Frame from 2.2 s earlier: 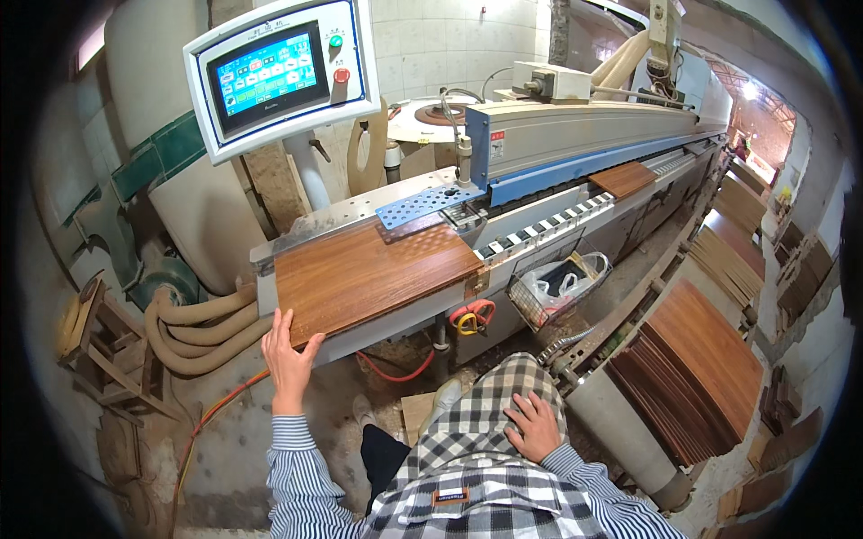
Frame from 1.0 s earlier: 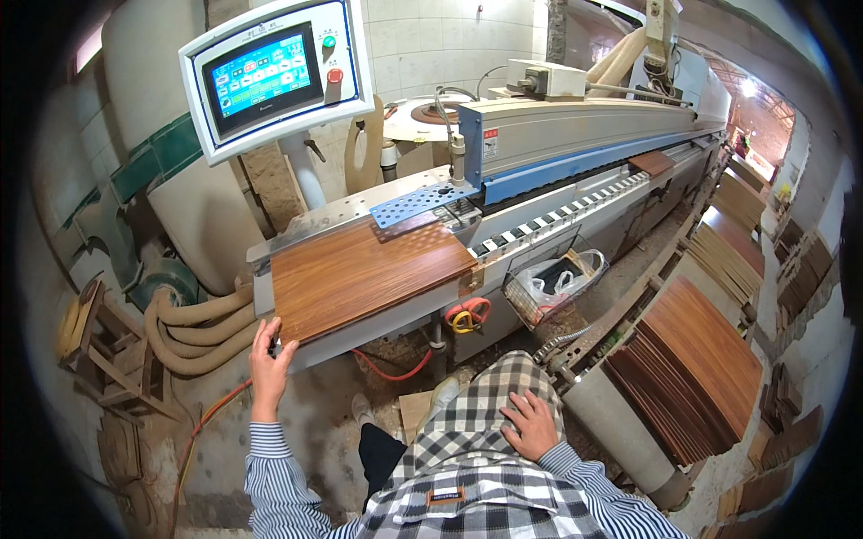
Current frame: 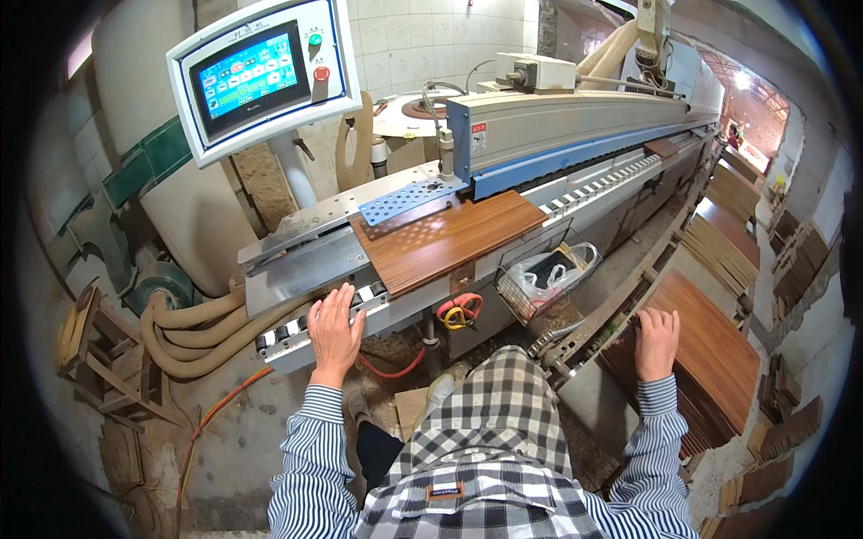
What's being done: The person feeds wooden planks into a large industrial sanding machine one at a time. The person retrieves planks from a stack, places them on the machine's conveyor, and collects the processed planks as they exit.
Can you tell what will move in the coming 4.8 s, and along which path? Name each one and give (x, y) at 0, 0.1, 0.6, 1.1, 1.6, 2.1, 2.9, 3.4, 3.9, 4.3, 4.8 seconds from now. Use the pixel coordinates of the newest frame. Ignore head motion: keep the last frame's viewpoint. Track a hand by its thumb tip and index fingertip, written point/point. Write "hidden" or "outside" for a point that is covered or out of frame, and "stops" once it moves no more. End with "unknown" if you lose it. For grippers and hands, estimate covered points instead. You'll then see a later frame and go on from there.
brown wooden plank: (704, 344) (705, 343) (699, 347) (576, 323) (367, 293) (355, 272) (361, 274) (365, 271) (389, 262) (422, 250) (526, 205)
left hand: (363, 314)/(350, 288) (362, 314)/(349, 289) (362, 316)/(351, 291) (406, 384)/(380, 339) (328, 374)/(298, 351) (309, 336)/(278, 314) (290, 345)/(275, 323) (292, 343)/(276, 321) (321, 330)/(299, 305) (363, 312)/(347, 283) (360, 315)/(349, 290)
right hand: (640, 330)/(642, 313) (642, 341)/(643, 325) (705, 380)/(700, 381) (577, 377)/(568, 375) (389, 327)/(374, 338) (498, 407)/(503, 389) (503, 416)/(503, 401) (503, 416)/(503, 401) (524, 400)/(523, 385) (632, 328)/(638, 308) (655, 382)/(649, 384)

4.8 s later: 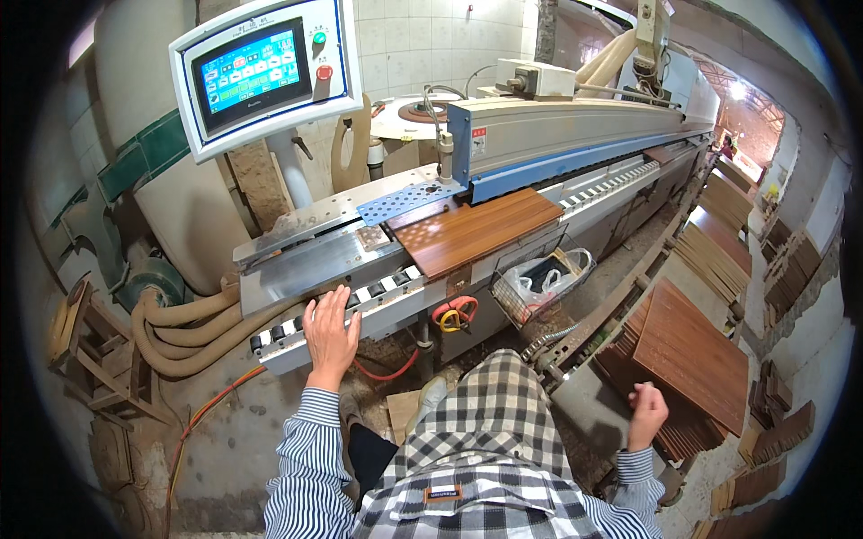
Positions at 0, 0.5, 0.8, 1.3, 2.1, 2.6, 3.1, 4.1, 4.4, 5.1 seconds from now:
brown wooden plank: (692, 350) (672, 364) (655, 361) (427, 317) (336, 277) (351, 275) (362, 272) (632, 163) stops
brown wooden plank: hidden hidden (690, 356) (690, 356) (690, 356) (690, 356) (690, 356) (697, 348) (691, 348) (667, 360)
left hand: (356, 316)/(346, 290) (357, 315)/(347, 291) (357, 322)/(344, 293) (387, 407)/(354, 362) (307, 336)/(272, 311) (296, 341)/(269, 314) (286, 345)/(265, 317) (360, 311)/(341, 282) (357, 313)/(342, 287) (357, 314)/(342, 290)
right hand: (649, 385)/(643, 387) (675, 397)/(661, 393) (672, 406)/(668, 401) (497, 344)/(484, 341) (496, 423)/(498, 407) (496, 427)/(495, 407) (495, 427)/(495, 408) (622, 342)/(622, 320) (629, 359)/(628, 343) (650, 388)/(633, 388)

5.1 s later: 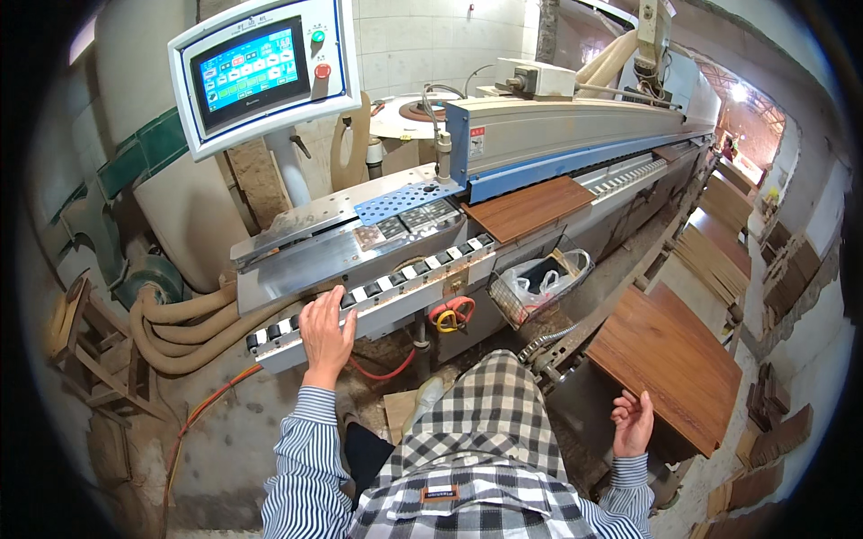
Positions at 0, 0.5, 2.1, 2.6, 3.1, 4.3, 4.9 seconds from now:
brown wooden plank: (665, 364) (625, 349) (344, 274) (350, 273) (380, 259) (556, 198) (556, 198)
brown wooden plank: hidden (688, 357) (688, 357) (688, 357) (688, 357) (685, 362) (654, 371)
left hand: (353, 314)/(339, 289) (356, 336)/(341, 306) (294, 340)/(263, 313) (279, 344)/(258, 318) (312, 331)/(286, 302) (347, 315)/(332, 292) (346, 316)/(331, 291)
right hand: (648, 392)/(631, 391) (647, 402)/(645, 399) (498, 418)/(497, 406) (498, 418)/(496, 407) (506, 414)/(504, 402) (686, 392)/(671, 394) (676, 415)/(668, 412)

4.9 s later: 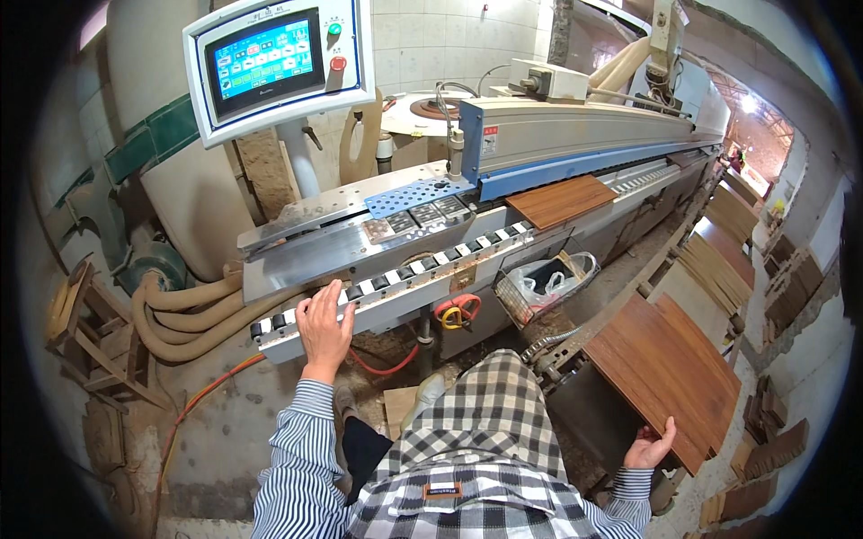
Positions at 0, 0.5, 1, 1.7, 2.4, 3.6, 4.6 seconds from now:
brown wooden plank: (655, 375) (505, 312) (346, 281) (355, 264) (362, 263) (622, 173) (622, 173)
brown wooden plank: (707, 367) (707, 367) (707, 367) (707, 367) (707, 367) (687, 367) (649, 374)
left hand: (352, 308)/(338, 282) (397, 393)/(366, 340) (308, 348)/(278, 322) (302, 327)/(271, 300) (285, 333)/(266, 310) (361, 304)/(350, 280) (367, 313)/(351, 283)
right hand: (675, 420)/(667, 417) (556, 359)/(546, 354) (434, 322)/(417, 316) (495, 414)/(507, 423) (495, 415)/(507, 424) (626, 375)/(625, 355) (659, 416)/(653, 412)

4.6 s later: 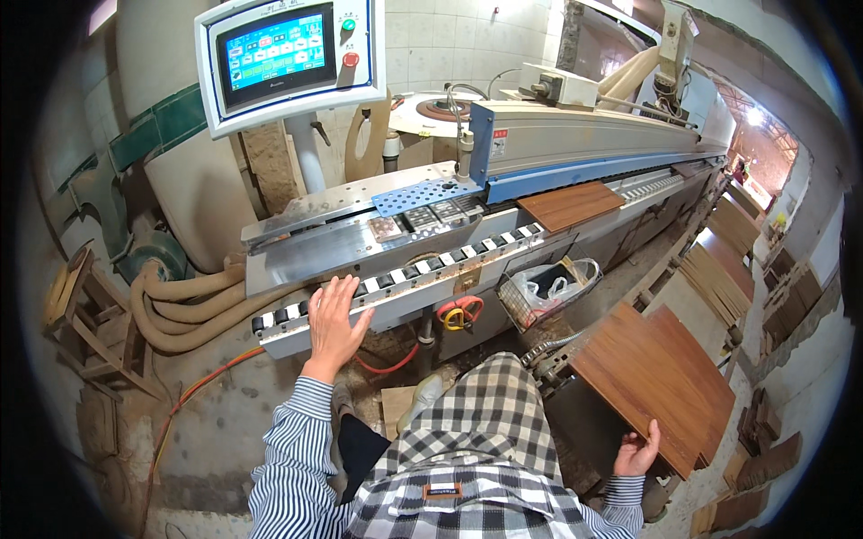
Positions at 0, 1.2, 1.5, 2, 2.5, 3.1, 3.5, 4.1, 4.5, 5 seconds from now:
brown wooden plank: (647, 381) (360, 255) (370, 258) (384, 258) (398, 255) (472, 245) (656, 198) stops
brown wooden plank: (701, 375) (701, 375) (701, 375) (701, 375) (701, 375) (701, 375) (711, 366) (697, 374) (669, 379) (599, 335)
left hand: (370, 311)/(354, 280) (308, 323)/(278, 295) (304, 323)/(275, 295) (289, 327)/(272, 302) (292, 325)/(272, 299) (366, 300)/(352, 269) (349, 303)/(345, 274) (349, 305)/(347, 277) (348, 308)/(346, 279) (375, 360)/(361, 317)
right hand: (656, 423)/(650, 419) (489, 427)/(490, 413) (491, 428)/(489, 417) (491, 428)/(489, 417) (491, 428)/(489, 415) (616, 366)/(625, 344) (620, 371)/(622, 352) (662, 396)/(647, 401) (668, 424)/(658, 422) (592, 392)/(590, 385)

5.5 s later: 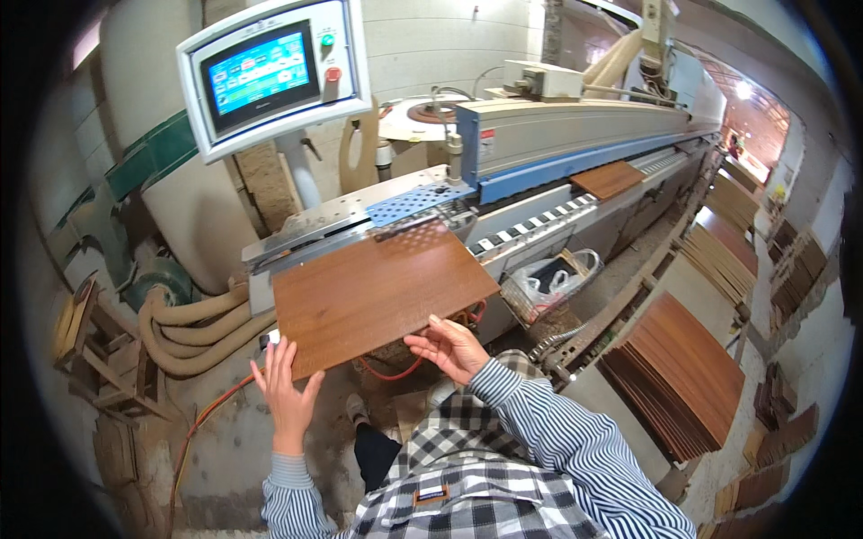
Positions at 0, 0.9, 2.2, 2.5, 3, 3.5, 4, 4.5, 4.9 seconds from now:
brown wooden plank: (382, 292) (372, 265) (450, 246) (569, 197) stops
brown wooden plank: (692, 361) (692, 361) (692, 361) (695, 357) (692, 360) (661, 369) (576, 335) (360, 293) (353, 277)
left hand: (321, 375)/(292, 346) (297, 342)/(277, 319) (347, 319)/(328, 293) (362, 318)/(353, 287) (364, 320)/(354, 290) (362, 320)/(352, 292) (391, 368)/(371, 328) (326, 374)/(298, 344) (305, 341)/(275, 314)
right hand: (433, 318)/(421, 319) (504, 421)/(502, 410) (576, 375)/(577, 358) (624, 349)/(627, 332) (635, 390)/(630, 395) (666, 405)/(656, 402) (605, 381)/(601, 377) (428, 323)/(410, 320) (500, 424)/(499, 407)

